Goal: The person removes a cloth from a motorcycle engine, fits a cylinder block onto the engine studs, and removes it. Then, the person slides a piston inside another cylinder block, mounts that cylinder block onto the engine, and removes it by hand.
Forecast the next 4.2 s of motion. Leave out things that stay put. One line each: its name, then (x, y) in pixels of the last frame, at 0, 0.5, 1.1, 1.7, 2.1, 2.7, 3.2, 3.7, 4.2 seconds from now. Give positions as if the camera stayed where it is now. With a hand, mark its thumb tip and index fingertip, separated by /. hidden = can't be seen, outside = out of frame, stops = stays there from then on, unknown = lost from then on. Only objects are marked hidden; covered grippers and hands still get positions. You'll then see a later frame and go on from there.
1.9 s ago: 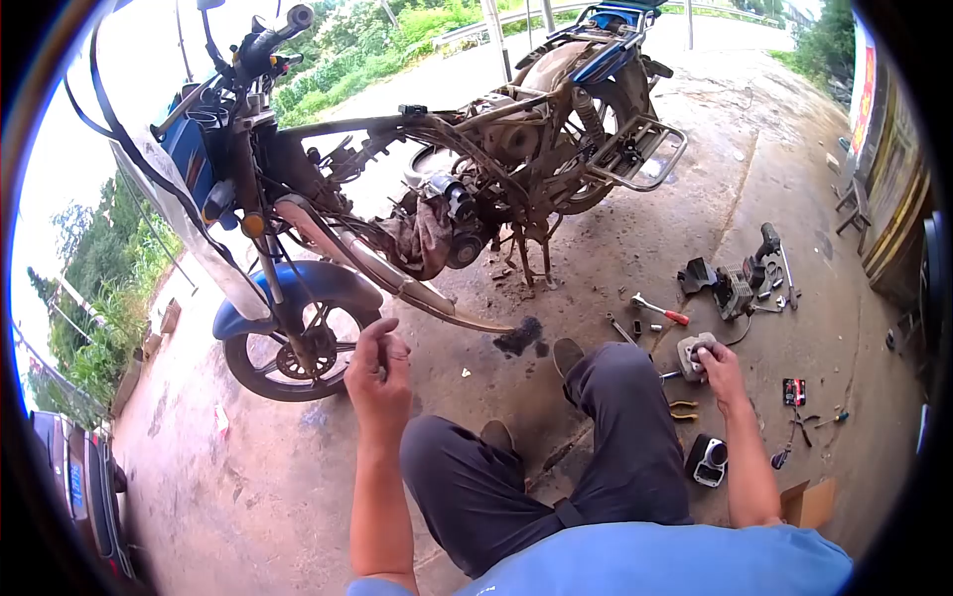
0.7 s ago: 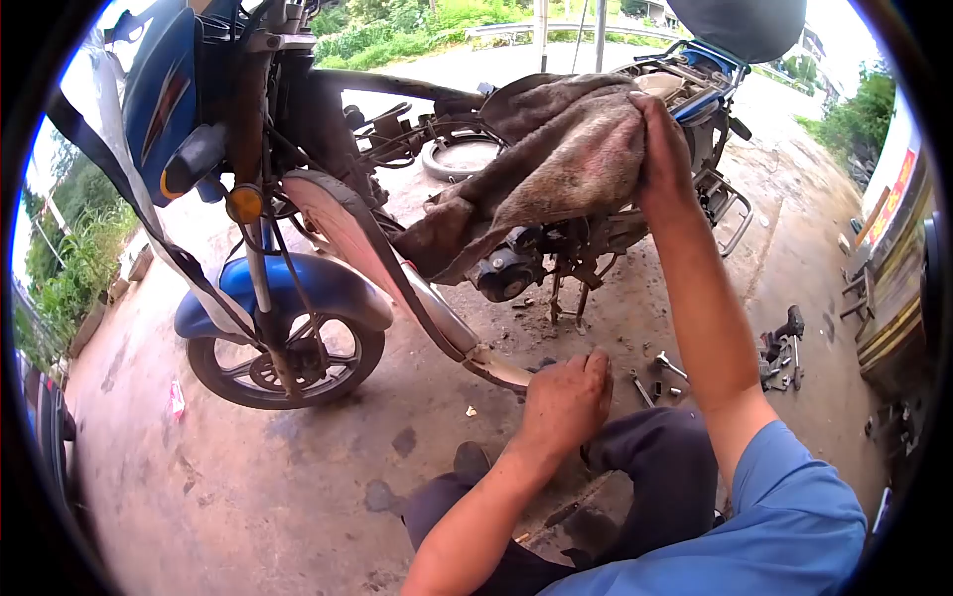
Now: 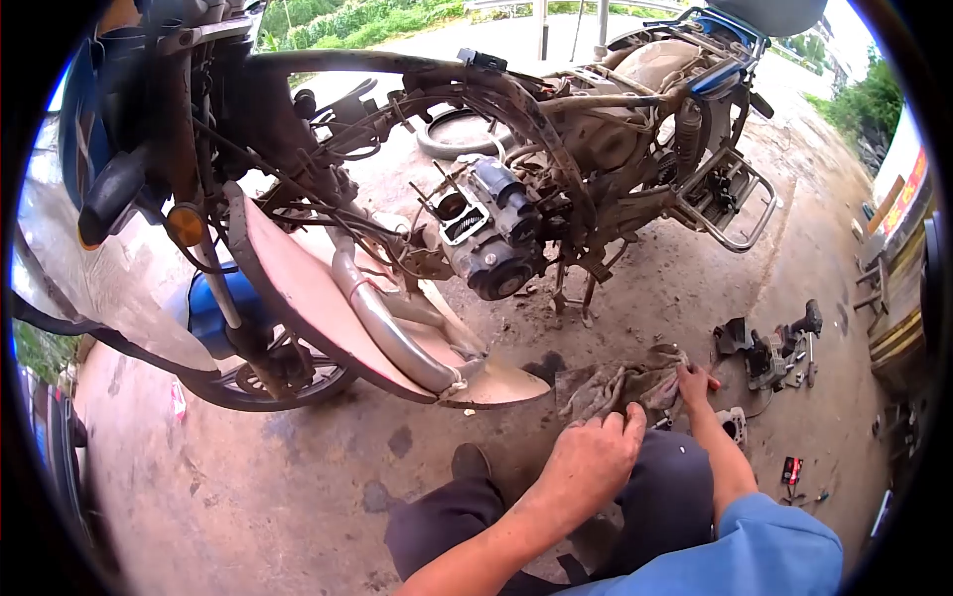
dirty grey-brown cloth: (622, 384) (643, 372) stops
black finned cylinder block: (717, 531) (717, 531) (716, 528) (805, 464) (722, 405) (595, 346) (619, 344) (596, 339) (503, 204)
left hand: (629, 438)/(629, 407) (619, 432)/(622, 399) (607, 431)/(604, 408) (724, 410)/(716, 392) (654, 403)/(685, 345) (516, 345)/(563, 313) (533, 330)/(573, 301) (508, 309)/(548, 282) (476, 180)/(465, 199)
right hand: (679, 364)/(680, 370) (748, 479)/(765, 467) (712, 528)/(732, 527) (827, 443)/(811, 422) (739, 365)/(704, 321) (664, 335)/(612, 347) (722, 339)/(662, 327) (656, 344)/(619, 328) (536, 215)/(532, 185)

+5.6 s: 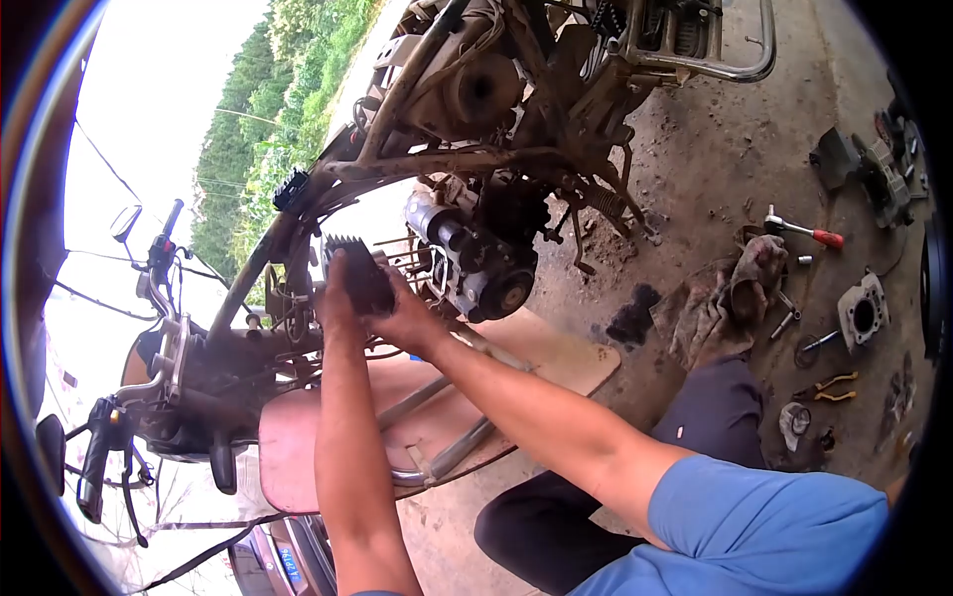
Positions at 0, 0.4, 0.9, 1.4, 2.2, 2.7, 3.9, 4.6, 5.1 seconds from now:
left hand: (338, 251)/(354, 256) (331, 251)/(350, 253) (342, 249)/(366, 253) (341, 248)/(357, 250) (344, 239)/(363, 245) (346, 240)/(368, 246) (333, 232)/(361, 253) (339, 238)/(366, 266) (353, 237)/(370, 263)
right hand: (356, 319)/(371, 263) (365, 308)/(376, 263) (416, 291)/(410, 285) (407, 287)/(408, 272) (413, 292)/(421, 262) (416, 295)/(425, 260) stops

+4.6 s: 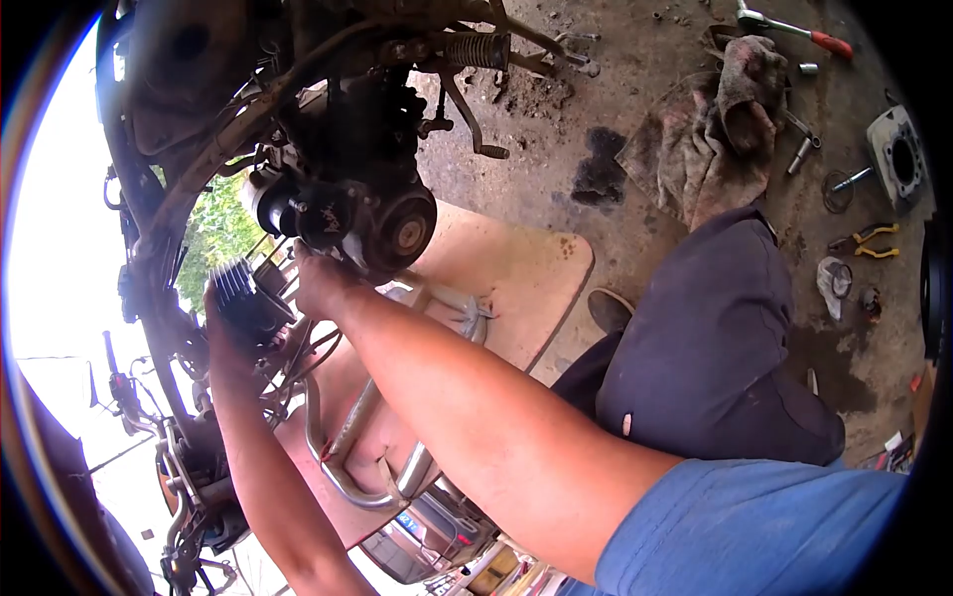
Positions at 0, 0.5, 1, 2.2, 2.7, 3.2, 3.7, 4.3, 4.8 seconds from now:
black finned cylinder block: (249, 301) (247, 299) (246, 298) (253, 291) (267, 279) (281, 262) (280, 263) (283, 259) (300, 242)
left hand: (206, 284)/(249, 287) (212, 279)/(247, 287) (204, 281)/(252, 290) (214, 271)/(253, 265) (225, 255)/(272, 253) (224, 242)/(264, 244) (228, 240)/(275, 240) (230, 243)/(277, 234) (242, 238)/(276, 233)
right hand: (314, 289)/(307, 238) (313, 290)/(307, 239) (311, 290)/(305, 239) (314, 288)/(304, 237) (316, 284)/(303, 233) (342, 311)/(327, 283) (364, 320)/(350, 302) stops

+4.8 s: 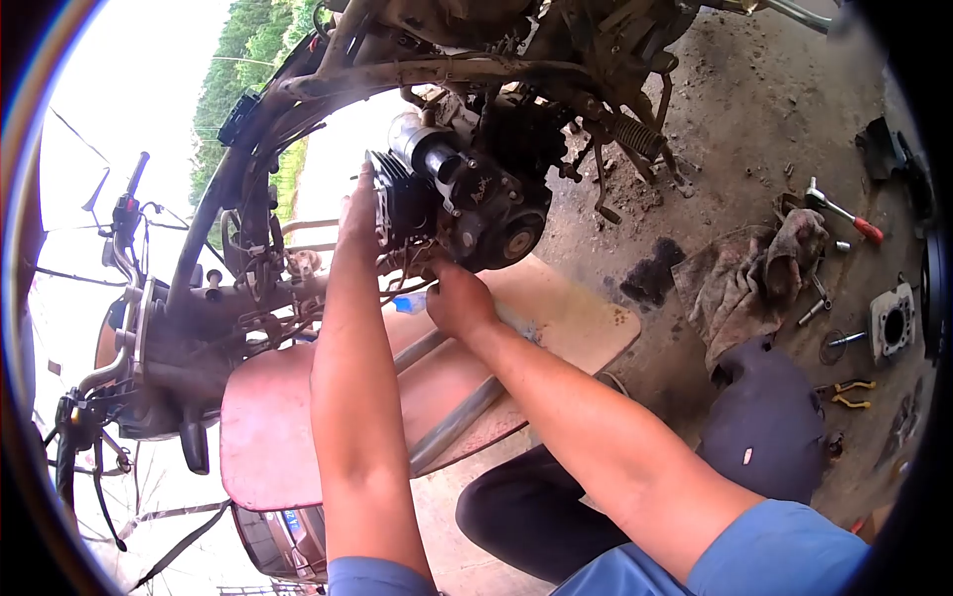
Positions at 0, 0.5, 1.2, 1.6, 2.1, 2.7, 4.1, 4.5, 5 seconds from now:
black finned cylinder block: (402, 198) (407, 195) (419, 184) (422, 174) (416, 186) (420, 171) (407, 198) stops
left hand: (361, 159)/(380, 179) (387, 182)/(352, 185) (390, 181)/(352, 191) (329, 171)/(327, 197) (594, 462)/(597, 447) (587, 495)/(595, 458) (537, 519)/(537, 488) (504, 462)/(505, 451) (485, 370)/(494, 369)
right hand: (436, 287)/(431, 272) (438, 288)/(432, 277) (460, 305)/(454, 299) (455, 270)/(449, 264) (393, 242)/(326, 235) (402, 250)/(361, 220) (370, 253)/(309, 225) (817, 420)/(823, 415) (808, 282)/(813, 271)

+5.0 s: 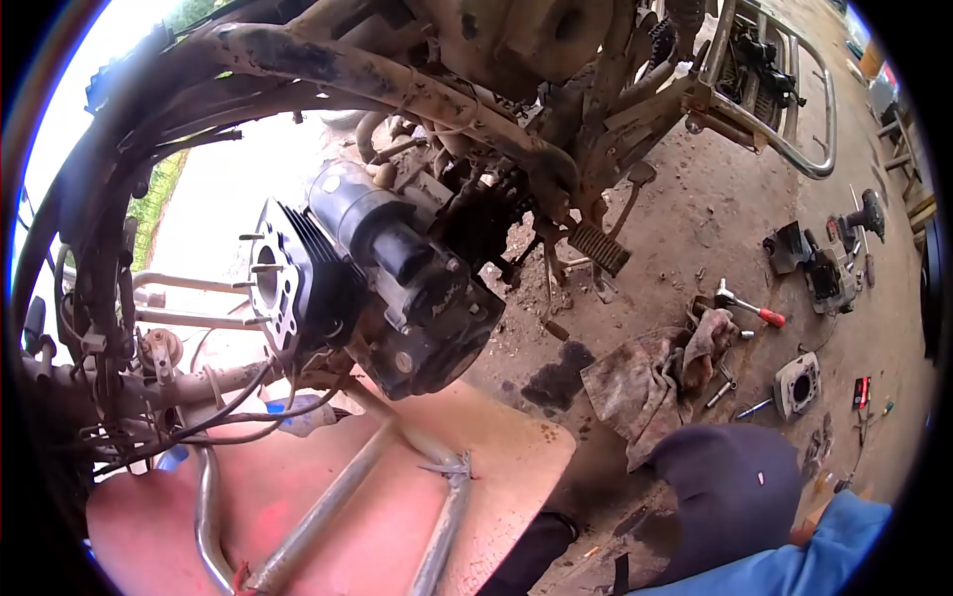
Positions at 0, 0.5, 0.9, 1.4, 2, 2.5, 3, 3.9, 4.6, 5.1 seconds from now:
left hand: (421, 515)/(432, 512) (379, 335)/(372, 325) outside (287, 396)/(279, 376) (289, 363)/(279, 357) (293, 351)/(282, 347) (292, 350)/(281, 347) (288, 354)/(278, 350) (301, 352)/(285, 350) (296, 352)/(284, 351)
right hand: (728, 373)/(729, 362) (530, 361)/(500, 318) (801, 359)/(795, 337) (476, 561)/(360, 480) (291, 279)/(261, 243) (315, 270)/(303, 233) (316, 273)/(307, 242) (308, 271)/(306, 235) (306, 274)/(295, 241) (296, 274)/(291, 245)

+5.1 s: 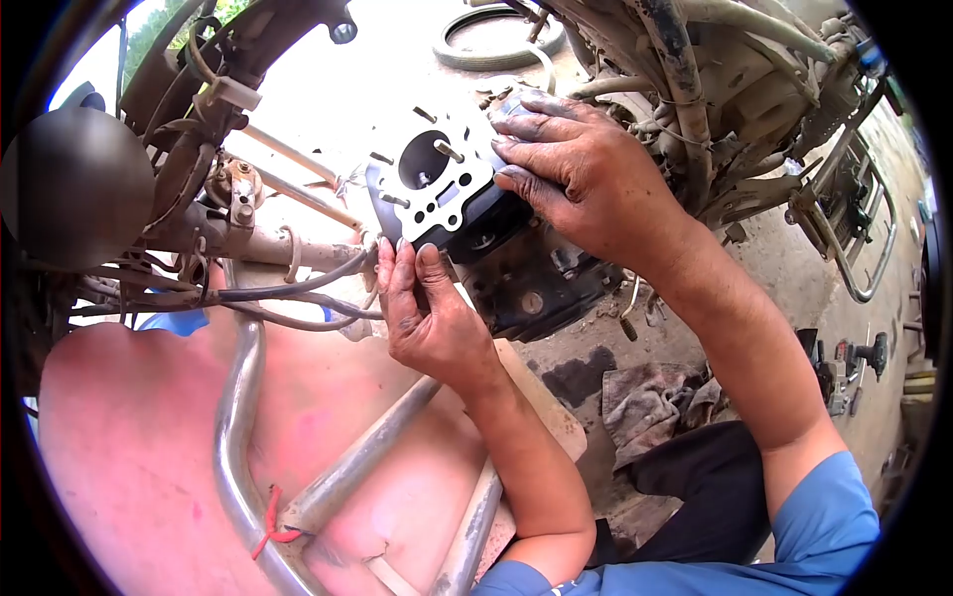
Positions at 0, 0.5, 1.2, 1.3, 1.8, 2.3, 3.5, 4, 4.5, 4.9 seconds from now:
black finned cylinder block: (444, 182) (440, 190) (438, 196) (438, 193) (456, 199) (446, 202) (441, 184) stops
right hand: (506, 175)/(504, 144) (384, 94)/(396, 86) (361, 103)/(396, 141) (363, 100)/(393, 136) (385, 78)/(401, 101) (380, 110)/(413, 109) (424, 94)/(458, 101) (425, 93)/(460, 101) (440, 92)/(456, 101) (436, 86)/(459, 99)

